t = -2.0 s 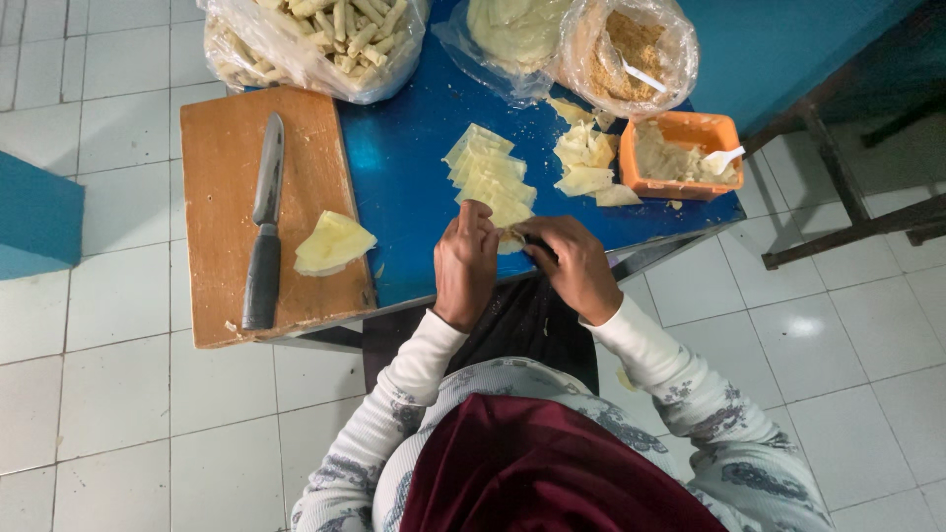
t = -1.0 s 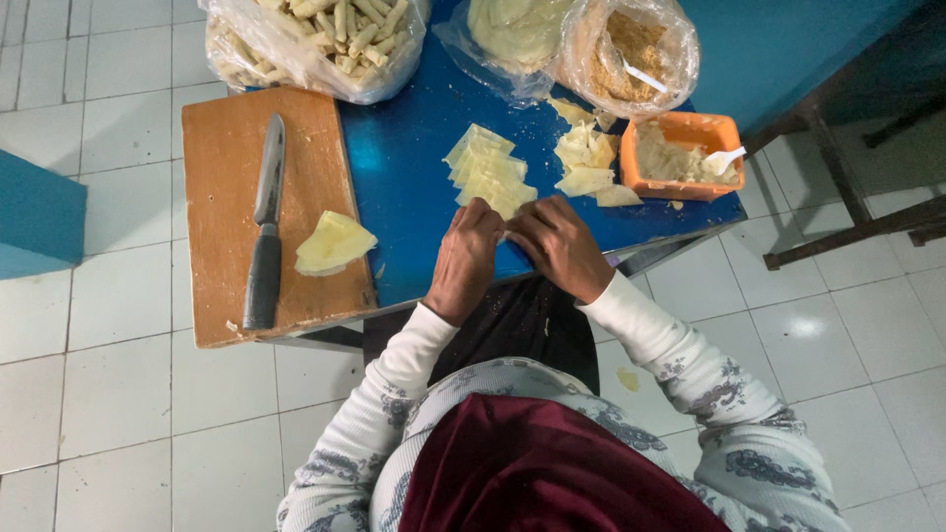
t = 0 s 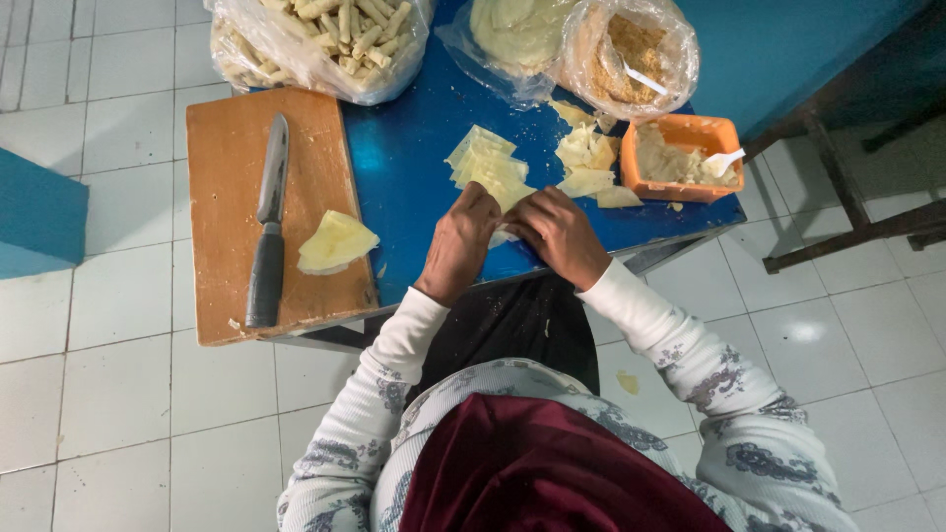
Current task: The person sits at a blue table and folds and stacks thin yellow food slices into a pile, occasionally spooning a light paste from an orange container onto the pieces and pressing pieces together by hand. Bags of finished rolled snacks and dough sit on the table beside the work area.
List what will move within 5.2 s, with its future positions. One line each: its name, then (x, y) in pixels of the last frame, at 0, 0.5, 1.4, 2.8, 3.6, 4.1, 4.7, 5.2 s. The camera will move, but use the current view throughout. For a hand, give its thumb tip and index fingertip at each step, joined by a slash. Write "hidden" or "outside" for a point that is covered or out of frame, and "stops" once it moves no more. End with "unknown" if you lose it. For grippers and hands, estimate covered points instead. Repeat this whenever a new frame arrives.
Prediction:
white plastic filling spoon: (643, 78) (643, 78) (643, 78) (654, 87) (665, 84) (557, 178) (524, 220) (633, 122)
yellow pastry wrapper roll: (503, 229) (499, 219) (507, 131) hidden hidden hidden hidden hidden
left hand: (494, 221)/(493, 218) (499, 242)/(493, 217) (515, 269)/(513, 228) (515, 267)/(513, 229) (513, 266)/(511, 229) (482, 245)/(461, 231) (475, 242)/(463, 231) (477, 238)/(473, 237)
right hand: (511, 227)/(511, 217) (520, 227)/(503, 197) (507, 128)/(507, 92) (676, 97)/(678, 95) (692, 97)/(691, 93) (598, 188)/(594, 182) (565, 223)/(559, 215) (671, 144)/(667, 136)

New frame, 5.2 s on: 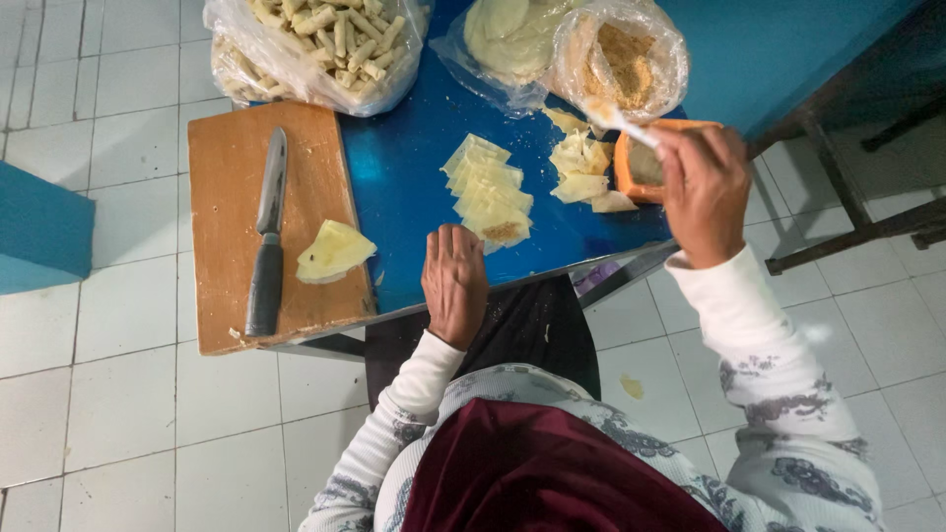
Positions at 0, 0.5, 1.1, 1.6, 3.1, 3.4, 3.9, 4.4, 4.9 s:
white plastic filling spoon: (627, 127) (634, 95) stops
left hand: (476, 245)/(471, 243) (480, 239)/(472, 240) (483, 241)/(478, 242) (490, 234)/(487, 233) (496, 233)/(497, 224) (495, 221)/(492, 223) (477, 241)/(473, 223) (492, 241)/(501, 219) (474, 252)/(486, 232)
right hand: (666, 148)/(661, 141) (547, 205)/(538, 199) (527, 223)/(528, 212) (524, 215)/(520, 209) (510, 232)/(505, 219) (508, 232)/(506, 218) (505, 223)/(504, 212) stops

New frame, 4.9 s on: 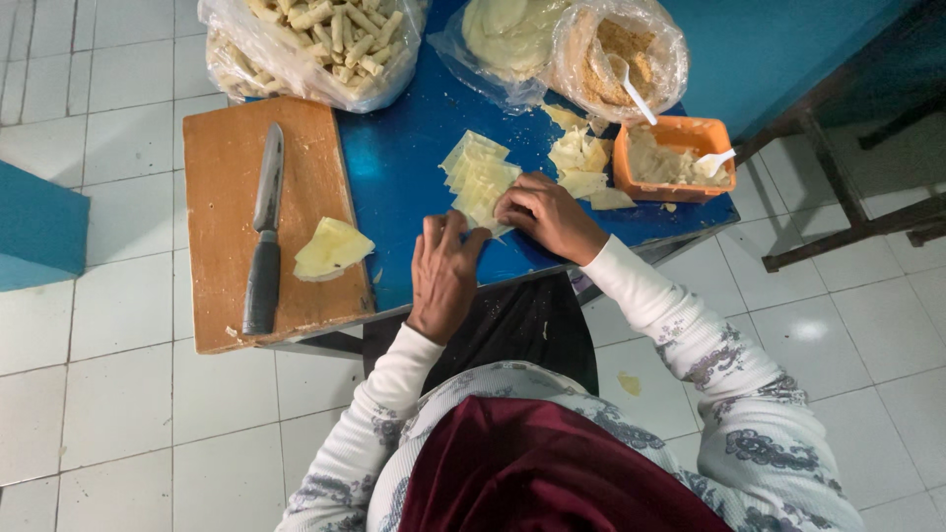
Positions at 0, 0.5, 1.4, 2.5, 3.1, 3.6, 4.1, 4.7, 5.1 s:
yellow pastry wrapper roll: (495, 223) (493, 222) (498, 225) (493, 226) (498, 220) (498, 216) (491, 196) (501, 193) (506, 242)
left hand: (473, 249)/(484, 229) (473, 223)/(471, 209) (480, 236)/(491, 221) (490, 224)/(486, 216) (489, 225)/(487, 214) (480, 248)/(482, 221) (495, 254)/(495, 224) (484, 235)/(479, 207) (495, 243)/(497, 228)
right hand: (499, 221)/(504, 213) (502, 226)/(504, 215) (502, 220)/(505, 212) (502, 229)/(501, 213) (502, 220)/(503, 205) (519, 219)/(498, 195) (504, 197)/(480, 162) (519, 199)/(510, 172) (519, 247)/(513, 224)

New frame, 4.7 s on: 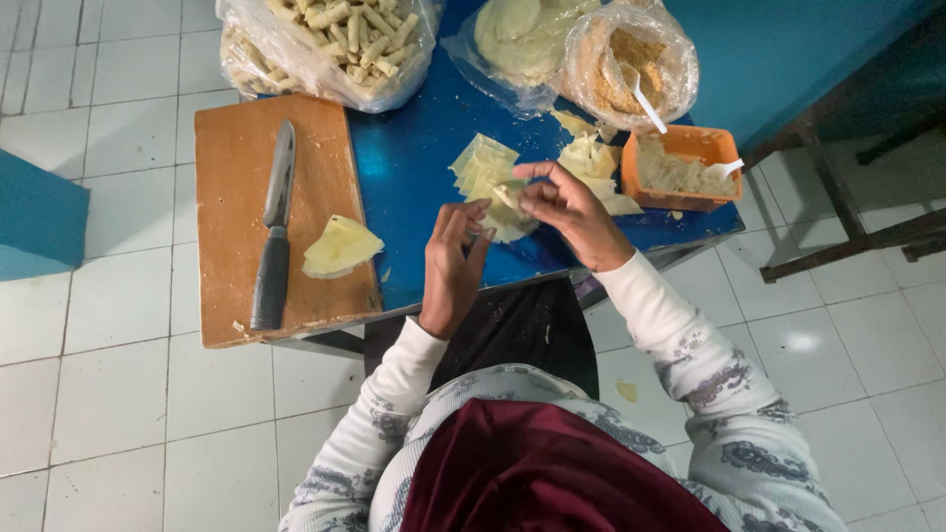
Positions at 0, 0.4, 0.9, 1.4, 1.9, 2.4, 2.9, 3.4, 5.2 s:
yellow pastry wrapper roll: (507, 197) (512, 246) (505, 257) (514, 259) (516, 264) (523, 263) (526, 271) (523, 272) hidden
left hand: (490, 238)/(485, 210) (500, 245)/(503, 231) (506, 255)/(505, 245) (504, 261)/(502, 252) (507, 266)/(506, 255) (514, 268)/(512, 257) (514, 270)/(515, 255) (513, 271)/(510, 257) (469, 233)/(458, 239)
right hand: (525, 203)/(516, 176) (525, 250)/(520, 227) (524, 261)/(512, 247) (667, 202)/(678, 183) (651, 209)/(662, 188) (619, 230)/(612, 207) (546, 277)/(526, 257) (560, 272)/(524, 261) unknown

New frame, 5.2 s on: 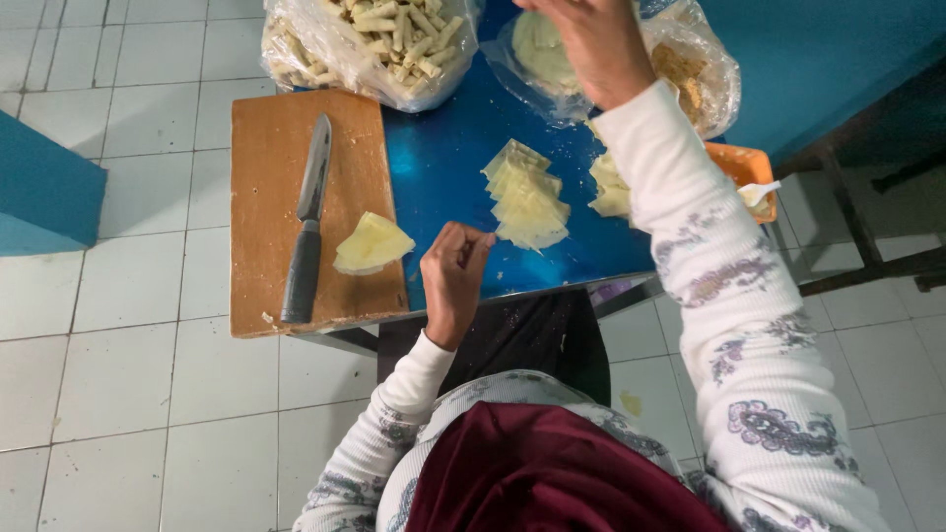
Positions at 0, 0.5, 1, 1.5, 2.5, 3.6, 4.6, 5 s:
white plastic filling spoon: (676, 115) (676, 115) (693, 90) (690, 110) (653, 141) (563, 215) (675, 113) (675, 113)
left hand: (492, 237)/(481, 243) (506, 232)/(489, 212) (498, 228)/(485, 225) (500, 236)/(494, 227) (516, 239)/(498, 218) (507, 234)/(499, 210) (516, 244)/(513, 215) (519, 247)/(516, 215)

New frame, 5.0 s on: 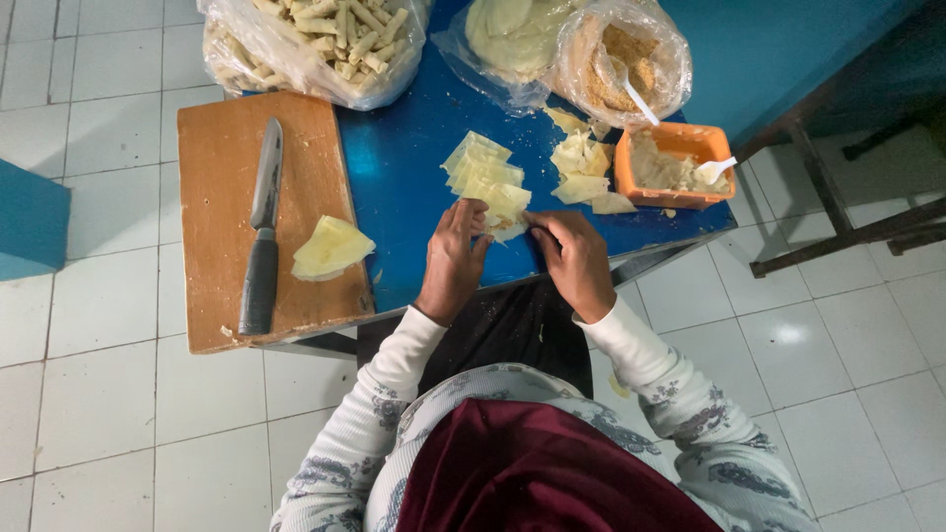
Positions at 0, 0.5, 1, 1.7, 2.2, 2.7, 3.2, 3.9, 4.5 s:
yellow pastry wrapper roll: (504, 223) (502, 225) (498, 227) (494, 223) (493, 222) (493, 220) (490, 213) (497, 188) (509, 158)
left hand: (491, 239)/(485, 207) (495, 240)/(487, 206) (502, 248)/(492, 218) (487, 219)/(491, 214) (494, 219)/(490, 212) (489, 210)/(486, 202) (486, 219)/(484, 199) (505, 254)/(499, 216) (503, 231)/(494, 206)
right hand: (536, 231)/(530, 213) (525, 228)/(521, 212) (519, 225)/(518, 219) (514, 221)/(504, 211) (503, 223)/(505, 214) (505, 216)/(503, 203) (517, 223)/(498, 199) (504, 187)/(485, 151) (520, 163)/(517, 122)

